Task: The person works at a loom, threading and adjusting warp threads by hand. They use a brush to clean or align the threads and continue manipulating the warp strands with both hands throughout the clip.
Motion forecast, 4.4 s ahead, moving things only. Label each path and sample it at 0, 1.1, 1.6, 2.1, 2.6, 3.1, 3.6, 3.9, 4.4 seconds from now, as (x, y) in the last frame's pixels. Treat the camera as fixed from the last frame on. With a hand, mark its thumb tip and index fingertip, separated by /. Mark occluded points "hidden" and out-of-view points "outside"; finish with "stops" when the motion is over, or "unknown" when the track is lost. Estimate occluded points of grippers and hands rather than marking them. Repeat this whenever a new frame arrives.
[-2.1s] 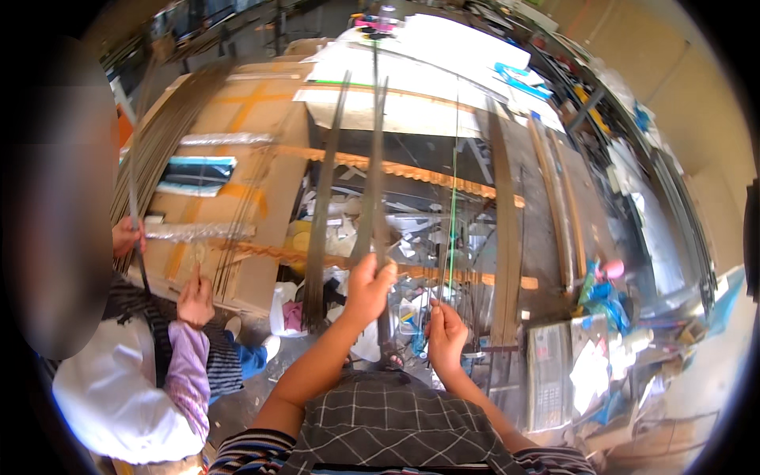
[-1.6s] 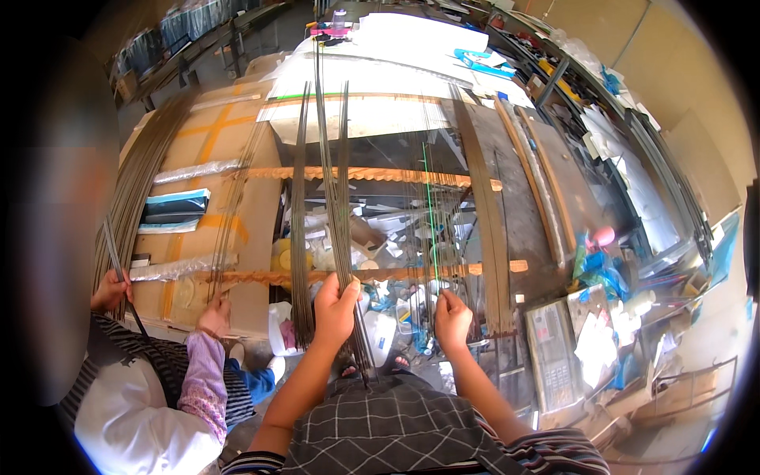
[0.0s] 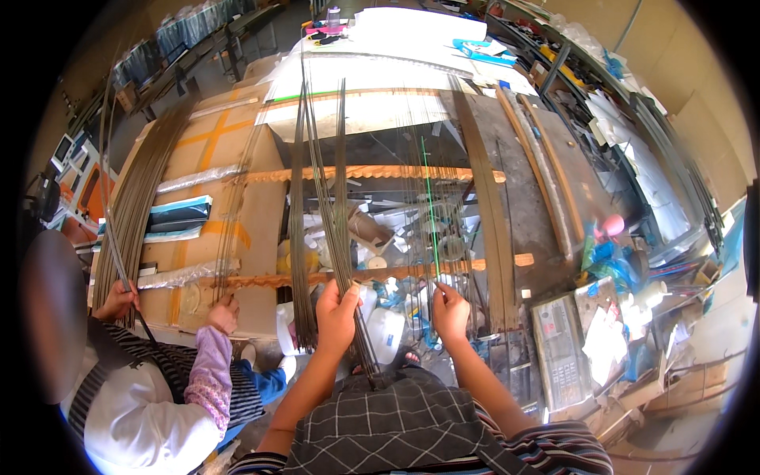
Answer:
bundle of thin dark rods: (324, 208) (322, 218) (322, 220) (324, 222) (321, 224) (344, 211) (342, 193) (340, 190) (324, 196)
single thin dark rod: (425, 190) (415, 192) (415, 194) (414, 192) (406, 192) hidden hidden hidden hidden
single thin dark rod: hidden hidden hidden hidden hidden (359, 208) (408, 186) (417, 200) (420, 184)
left hand: (355, 287)/(358, 287) (352, 292)/(354, 294) (351, 293)/(353, 297) (352, 295)/(354, 293) (355, 293)/(358, 292) (372, 285)/(371, 291) (368, 274)/(364, 283) (365, 268)/(359, 278) (350, 275)/(349, 278)
right hand: (439, 292)/(439, 286) (421, 290)/(424, 286) (420, 290)/(425, 292) (418, 289)/(425, 296) (409, 290)/(417, 295) (394, 311)/(388, 313) (439, 296)/(441, 286) (445, 304)/(449, 294) (435, 287)/(439, 279)

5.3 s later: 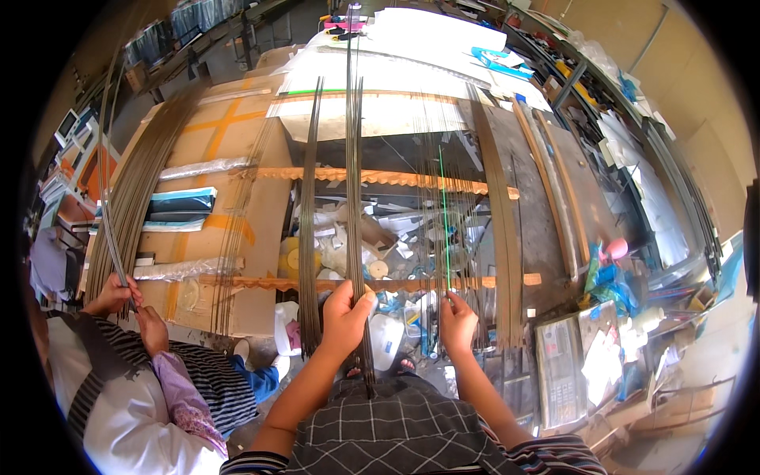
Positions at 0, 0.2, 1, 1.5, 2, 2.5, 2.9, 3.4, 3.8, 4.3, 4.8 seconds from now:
bundle of thin dark rods: (353, 204) (351, 204) (348, 216) (349, 214) (350, 213) (351, 214) (352, 217) (348, 218) (349, 220) stops

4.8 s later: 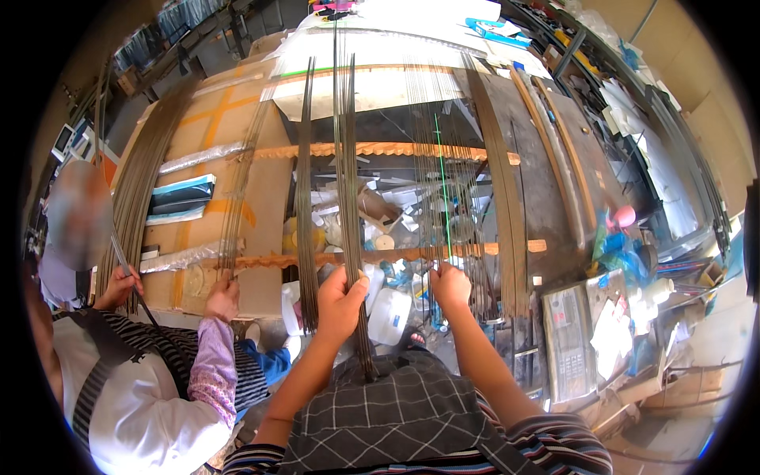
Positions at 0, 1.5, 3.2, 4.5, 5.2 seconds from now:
bundle of thin dark rods: (343, 192) (332, 171) (345, 177) (377, 182) (344, 171)
single thin dark rod: hidden (440, 171) (407, 174) hidden hidden
left hand: (366, 280)/(365, 282) (358, 262)/(361, 260) (375, 275)/(372, 281) (399, 272)/(392, 277) (364, 246)/(364, 252)
right hand: (433, 270)/(441, 277) (451, 286)/(456, 274) (420, 279)/(429, 280) (408, 305)/(402, 311) (443, 293)/(440, 292)

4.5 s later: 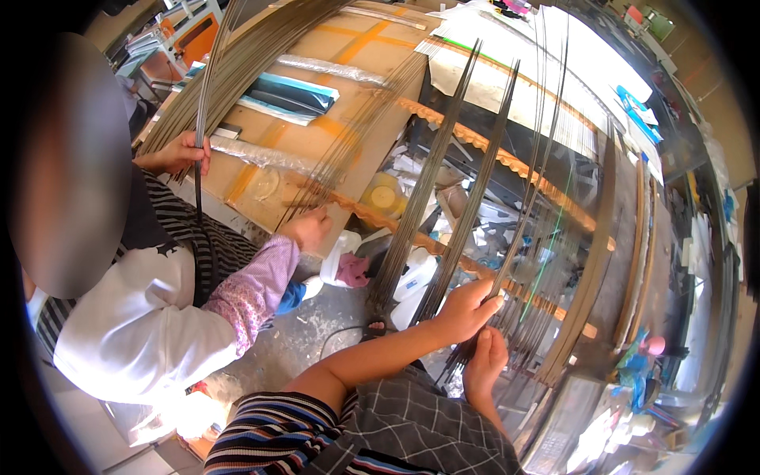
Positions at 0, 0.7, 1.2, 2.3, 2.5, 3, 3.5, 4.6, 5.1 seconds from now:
bundle of thin dark rods: (528, 208) (511, 180) (510, 155) (505, 173) (504, 173) (502, 174) (501, 178) (515, 174) (505, 155)
single thin dark rod: hidden (557, 224) (549, 211) (553, 214) (552, 213) (548, 213) (542, 214) hidden hidden
single thin dark rod: hidden hidden hidden hidden hidden hidden hidden (531, 193) (561, 214)
left hand: (502, 299)/(490, 299) (489, 259)/(485, 264) (487, 245)/(470, 250) (469, 259)/(469, 261) (468, 261)/(468, 260) (468, 262)/(465, 267) (467, 265)/(463, 269) (480, 266)/(481, 268) (476, 248)/(476, 253)
right hand: (488, 331)/(476, 332) (510, 332)/(506, 329) (507, 329)/(508, 326) (500, 316)/(500, 317) (502, 310)/(502, 311) (496, 308)/(497, 308) (490, 308)/(491, 313) (485, 313)/(480, 311) (510, 318)/(517, 310)

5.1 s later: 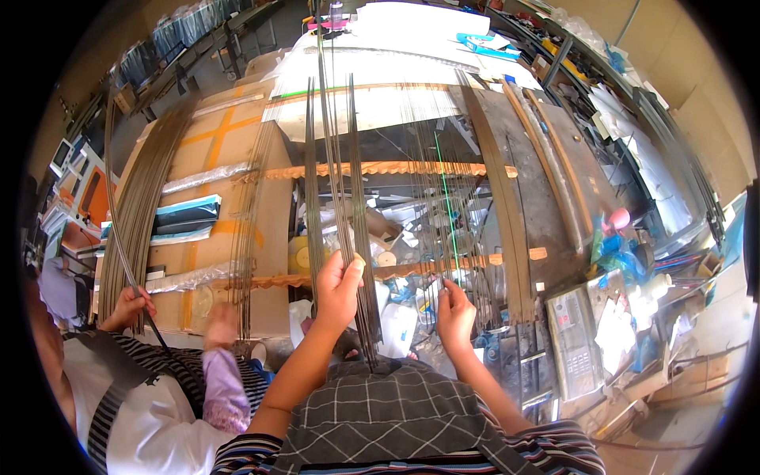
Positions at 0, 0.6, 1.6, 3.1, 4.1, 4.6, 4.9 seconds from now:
bundle of thin dark rods: (335, 178) (341, 191) (345, 197) (353, 197) (376, 174) (347, 161) (344, 183)
single thin dark rod: (430, 184) (429, 185) (419, 196) (422, 198) hidden hidden hidden
single thin dark rod: hidden hidden hidden hidden (352, 189) (372, 179) (400, 185)
left hand: (358, 262)/(362, 265) (363, 272)/(367, 274) (365, 281)/(364, 290) (372, 284)/(369, 291) (390, 277)/(381, 289) (373, 274)/(362, 285) (365, 270)/(355, 281)
right hand: (443, 293)/(446, 283) (441, 293)/(443, 285) (432, 293)/(435, 287) (432, 297)/(438, 300) (402, 310)/(395, 312) (412, 301)/(413, 300) (428, 296)/(428, 295)

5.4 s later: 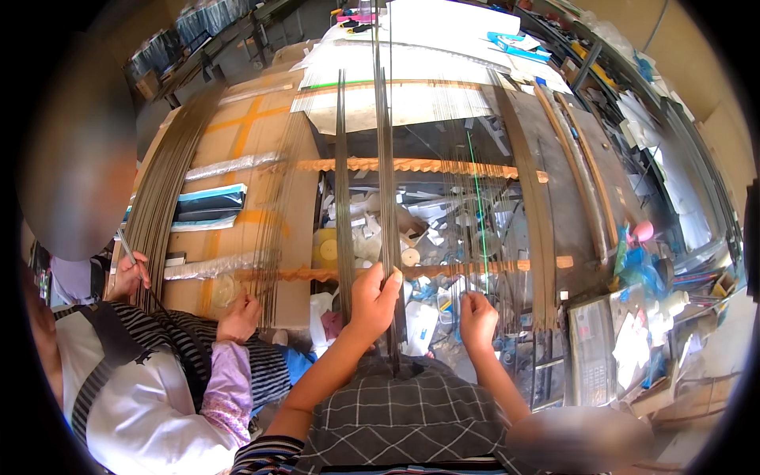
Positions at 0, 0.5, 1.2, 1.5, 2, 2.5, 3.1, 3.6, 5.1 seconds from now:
bundle of thin dark rods: (385, 190) (388, 190) (386, 189) (386, 193) (383, 192) (381, 193) (381, 196) (384, 194) (406, 186)
left hand: (399, 274)/(395, 282) (400, 276)/(398, 282) (398, 278)/(396, 281) (397, 279)/(396, 283) (397, 278)/(396, 281) (395, 280)/(393, 285) (396, 281)/(394, 286) (398, 282)/(397, 287) (415, 270)/(418, 277)
right hand: (467, 298)/(468, 298) (465, 297)/(466, 297) (461, 297)/(462, 297) (459, 296)/(460, 296) (458, 297)/(460, 298) (456, 298)/(461, 301) (455, 298)/(461, 303) (455, 298)/(461, 304) (436, 310)/(436, 308)

